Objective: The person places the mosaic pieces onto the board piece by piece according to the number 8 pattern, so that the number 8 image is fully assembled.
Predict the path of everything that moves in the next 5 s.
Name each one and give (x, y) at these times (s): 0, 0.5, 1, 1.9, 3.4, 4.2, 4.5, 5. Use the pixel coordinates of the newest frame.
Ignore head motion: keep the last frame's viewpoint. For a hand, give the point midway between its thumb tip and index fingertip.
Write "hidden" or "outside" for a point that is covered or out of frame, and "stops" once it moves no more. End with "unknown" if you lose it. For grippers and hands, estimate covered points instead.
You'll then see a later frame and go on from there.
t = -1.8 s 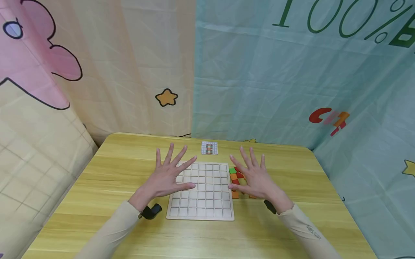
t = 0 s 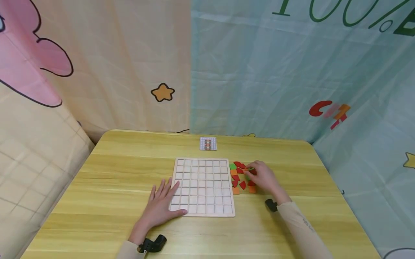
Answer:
red quarter-circle tile: (235, 183) (235, 183) (236, 182) (233, 173) (196, 170) stops
right hand: (243, 172) (237, 182) (236, 183) (231, 176) (193, 169) (196, 170) (215, 169) (244, 171)

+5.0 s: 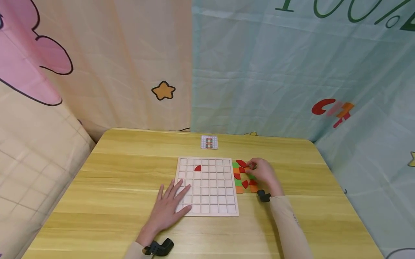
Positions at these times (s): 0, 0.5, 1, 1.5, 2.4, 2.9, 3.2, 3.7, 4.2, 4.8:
orange square tile: (248, 170) (248, 170) (249, 170) (250, 170) (248, 168) (246, 165) (228, 165) (207, 167) (205, 168) (204, 169)
right hand: (245, 170) (247, 171) (247, 172) (248, 172) (247, 170) (244, 167) (228, 167) (207, 167) (204, 168) (203, 168)

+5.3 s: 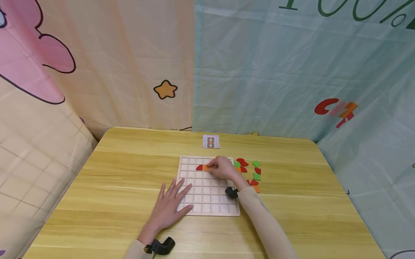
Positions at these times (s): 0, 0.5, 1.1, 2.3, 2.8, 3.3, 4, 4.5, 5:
red quarter-circle tile: (244, 169) hidden hidden (244, 170) (244, 170) (245, 171) (232, 164) (214, 168) (213, 168)
right hand: (206, 169) (219, 170) (237, 172) (243, 172) (243, 172) (244, 173) (232, 166) (212, 168) (212, 169)

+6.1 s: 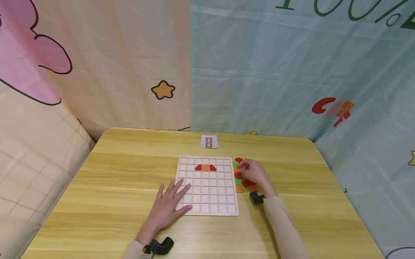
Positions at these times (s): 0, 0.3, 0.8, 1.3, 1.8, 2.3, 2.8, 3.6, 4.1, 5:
green square tile: (235, 164) (237, 165) (237, 165) (222, 166) (198, 174) stops
right hand: (237, 170) (234, 165) (237, 167) (221, 169) (197, 174) (197, 173) (198, 176) (244, 162) (255, 162) (255, 165)

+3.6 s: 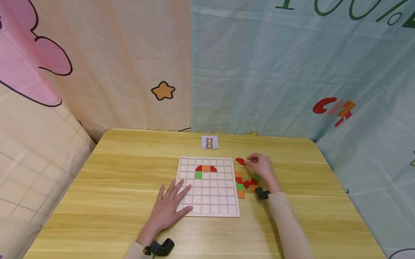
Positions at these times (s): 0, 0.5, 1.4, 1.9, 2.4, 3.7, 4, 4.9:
green square tile: (255, 164) (255, 164) (255, 163) (245, 163) (216, 175) stops
right hand: (245, 162) (256, 163) (255, 165) (244, 166) (216, 174) (212, 176) (212, 177) (251, 168)

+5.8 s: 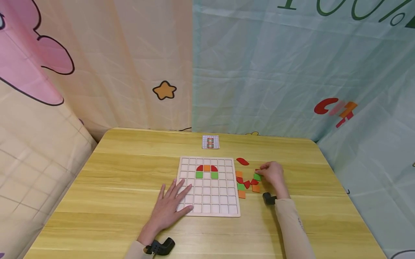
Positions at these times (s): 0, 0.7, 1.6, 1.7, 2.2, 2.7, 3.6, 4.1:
red quarter-circle tile: (258, 171) (259, 171) (229, 173) (221, 175) (199, 181) stops
right hand: (257, 172) (258, 173) (227, 174) (219, 177) (198, 182) (198, 182) (211, 180) (236, 174)

